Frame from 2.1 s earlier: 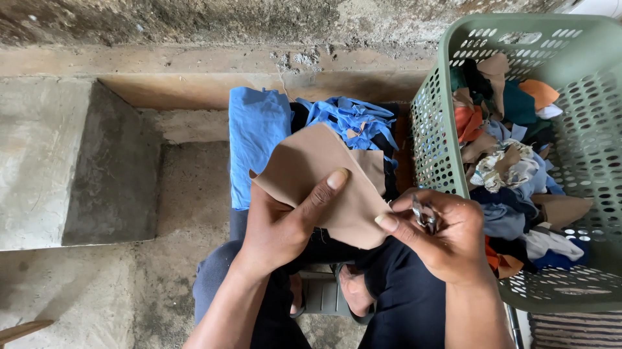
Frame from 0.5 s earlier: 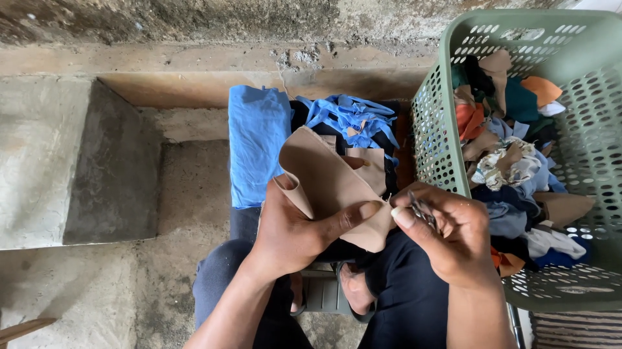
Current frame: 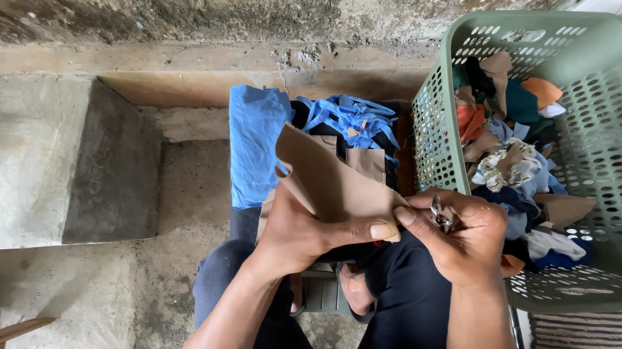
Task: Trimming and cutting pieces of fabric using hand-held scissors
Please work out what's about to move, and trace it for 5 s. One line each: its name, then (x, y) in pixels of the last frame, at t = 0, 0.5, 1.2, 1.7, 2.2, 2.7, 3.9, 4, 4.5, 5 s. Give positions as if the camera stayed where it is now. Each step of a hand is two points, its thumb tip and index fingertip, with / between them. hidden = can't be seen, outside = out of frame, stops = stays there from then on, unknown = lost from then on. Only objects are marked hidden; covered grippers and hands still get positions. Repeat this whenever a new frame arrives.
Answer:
tan fabric piece: (335, 186) (342, 194) (355, 206) (359, 211) (338, 197) (340, 195) (351, 201) (351, 201) (357, 211) (356, 211)
small metal scissors (thread snips): (440, 214) (443, 211) (422, 218) (435, 206) (439, 219) (444, 217) (441, 219) (443, 215) (428, 226) (444, 213)
left hand: (381, 230)/(359, 204) (377, 221)/(348, 165) (381, 234)/(375, 190) (389, 239)/(382, 191) (369, 215)/(346, 157) (372, 214)/(348, 159) (376, 221)/(353, 182) (375, 221)/(354, 181) (380, 229)/(370, 169) (378, 233)/(369, 174)
right hand: (403, 212)/(408, 202) (414, 209)/(415, 213) (387, 225)/(391, 212) (402, 202)/(399, 211) (418, 224)/(411, 219) (415, 214)/(416, 224) (411, 211)/(420, 228) (413, 208)/(419, 223) (396, 221)/(404, 228) (415, 207)/(412, 214)

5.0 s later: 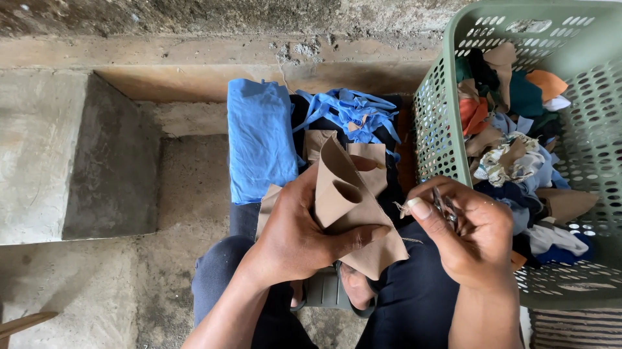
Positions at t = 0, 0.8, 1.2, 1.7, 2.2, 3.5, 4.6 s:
tan fabric piece: (356, 208) (346, 198) (350, 199) (351, 204) (352, 209) (363, 249) (368, 243)
small metal scissors (thread snips): (446, 210) (438, 220) (440, 219) (445, 210) (464, 190) (534, 163) (445, 221)
left hand: (378, 232)/(369, 170) (375, 217)/(353, 169) (373, 231)/(356, 155) (380, 241)/(355, 183) (379, 247)/(362, 190) (363, 309)/(389, 240) (374, 222)/(325, 241)
right hand: (417, 205)/(414, 211) (404, 218)/(414, 232) (406, 216)/(411, 229) (414, 204)/(411, 216) (433, 189)/(424, 199) (505, 154)/(494, 171) (408, 216)/(413, 222)

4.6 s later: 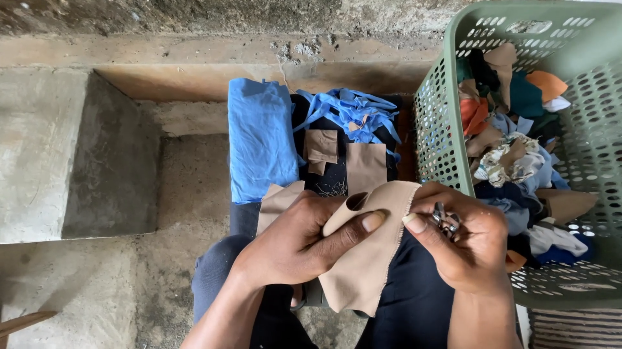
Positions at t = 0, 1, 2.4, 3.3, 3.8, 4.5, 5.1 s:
tan fabric piece: (369, 242) (356, 246) (358, 183) (339, 166) (325, 162) (339, 161) (370, 168)
small metal scissors (thread snips): (446, 221) (522, 177) (458, 204) (453, 220) (449, 222) (491, 220) (543, 196)
left hand: (376, 221)/(326, 240) (367, 219)/(327, 243) (282, 171)/(352, 159) (379, 206)/(360, 161) (381, 208)/(362, 194) (395, 222)/(369, 230) (416, 253)/(400, 250)
right hand: (409, 216)/(414, 221) (483, 172)/(477, 187) (415, 200)/(422, 192) (408, 210)/(409, 203) (423, 231)/(411, 206) (445, 211)/(439, 217) (521, 186)/(498, 178)

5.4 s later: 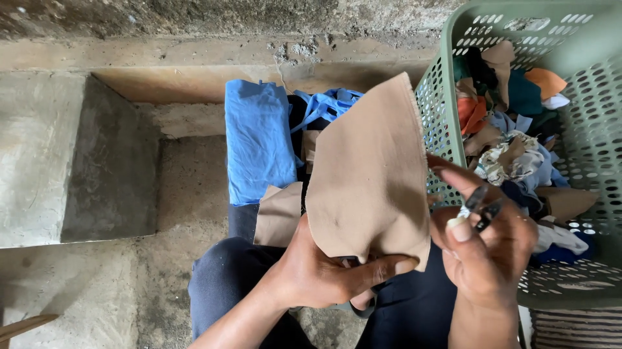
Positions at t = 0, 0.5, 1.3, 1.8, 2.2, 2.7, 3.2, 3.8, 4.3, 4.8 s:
tan fabric piece: (369, 174) (369, 179) (380, 216) (380, 223) (386, 239) (370, 236) (346, 234) (343, 172) (382, 200) (379, 196)
small metal scissors (thread snips): (478, 208) (513, 213) (565, 177) (525, 195) (499, 199) (519, 186) (441, 182) (415, 189) (452, 187) (459, 211)
left hand: (412, 266)/(387, 272) (396, 273)/(378, 279) (352, 308)/(364, 262) (402, 267)/(417, 227) (412, 254)/(414, 221) (392, 234)/(333, 243) (355, 218)/(358, 218) (342, 198)/(345, 163) (401, 263)/(399, 186) (404, 227)/(414, 211)
right hand: (457, 221)/(451, 170) (462, 205)/(455, 206) (527, 167)/(505, 174) (483, 196)/(464, 205) (459, 202)/(450, 200) (480, 186)/(469, 196) (404, 182)/(408, 150) (406, 196)/(382, 200) (409, 194)/(416, 208) (419, 217)/(422, 209)

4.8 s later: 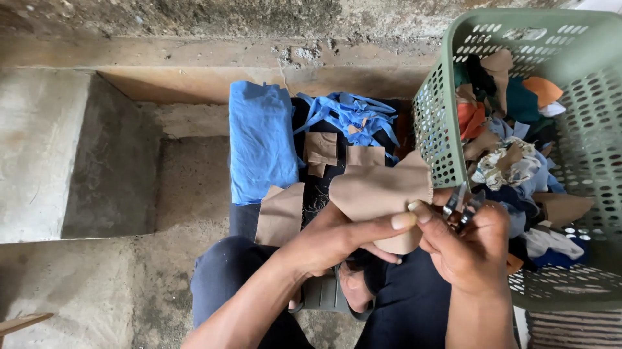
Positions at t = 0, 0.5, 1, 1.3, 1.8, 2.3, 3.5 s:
tan fabric piece: (384, 194) (355, 180) (347, 176) (340, 174) (317, 176) (316, 183) (314, 182)
small metal scissors (thread snips): (461, 208) (457, 208) (460, 222) (463, 217) (417, 231) (411, 239) (414, 232)
left hand: (408, 222)/(417, 209) (374, 205)/(376, 179) (383, 216)/(366, 169) (384, 213)/(358, 167) (376, 217)/(339, 262) (367, 223)/(359, 212) (370, 216)/(356, 206)
right hand: (422, 215)/(425, 207) (412, 209)/(416, 187) (409, 207)/(417, 195) (411, 206)/(422, 191) (428, 242)/(417, 206) (419, 237)/(401, 253) (424, 236)/(417, 257)

